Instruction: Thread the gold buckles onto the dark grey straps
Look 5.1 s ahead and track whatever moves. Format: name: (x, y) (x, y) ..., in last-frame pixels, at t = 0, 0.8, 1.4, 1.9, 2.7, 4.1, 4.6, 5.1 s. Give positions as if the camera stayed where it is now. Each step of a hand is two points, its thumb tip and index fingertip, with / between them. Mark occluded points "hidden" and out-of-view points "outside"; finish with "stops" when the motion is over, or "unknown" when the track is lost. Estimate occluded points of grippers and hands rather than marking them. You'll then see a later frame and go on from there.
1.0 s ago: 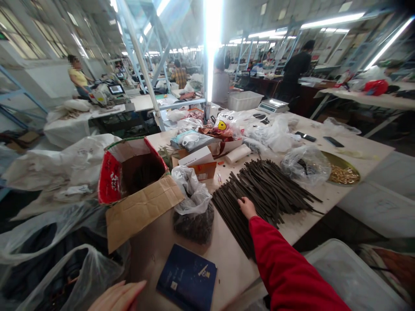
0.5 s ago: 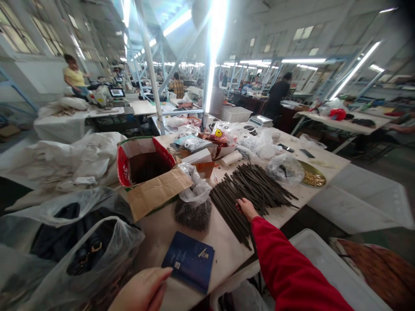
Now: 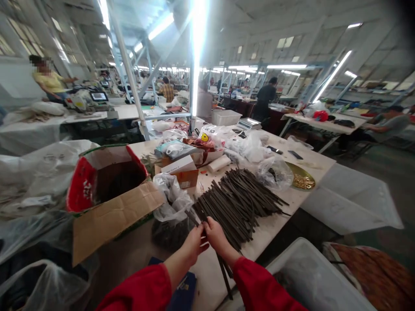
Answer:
bundle of dark grey straps: (219, 219) (219, 219) (219, 219) (219, 219) (219, 219) (219, 219) (219, 219) (219, 231)
dark grey strap: (213, 248) (213, 235) (214, 239) (216, 243) (217, 242) hidden hidden hidden
dark grey strap: hidden hidden hidden hidden hidden (230, 202) (243, 204) hidden
left hand: (204, 224)/(207, 226) (207, 220)/(208, 222) (209, 224)/(209, 226) (209, 225)/(209, 227) (209, 224)/(210, 227) (211, 218)/(210, 219) (210, 219)/(209, 219) unknown
right hand: (205, 221)/(203, 226) (218, 202)/(219, 203) (244, 182)/(244, 181) (240, 208)/(234, 206) (237, 231)/(234, 228) (228, 204)/(228, 203) (238, 190)/(239, 189) (214, 212)/(220, 213)

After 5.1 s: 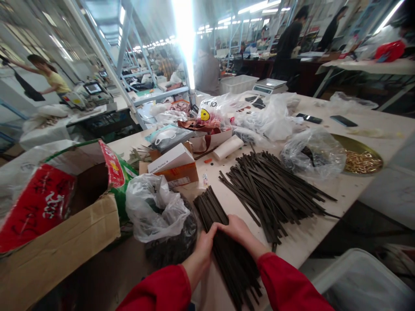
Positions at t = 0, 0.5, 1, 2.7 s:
bundle of dark grey straps: (227, 244) (213, 251) (220, 242) (223, 250)
right hand: (216, 224)/(226, 221) (210, 247)/(210, 227) (225, 220)/(228, 215) (229, 227)/(235, 221)

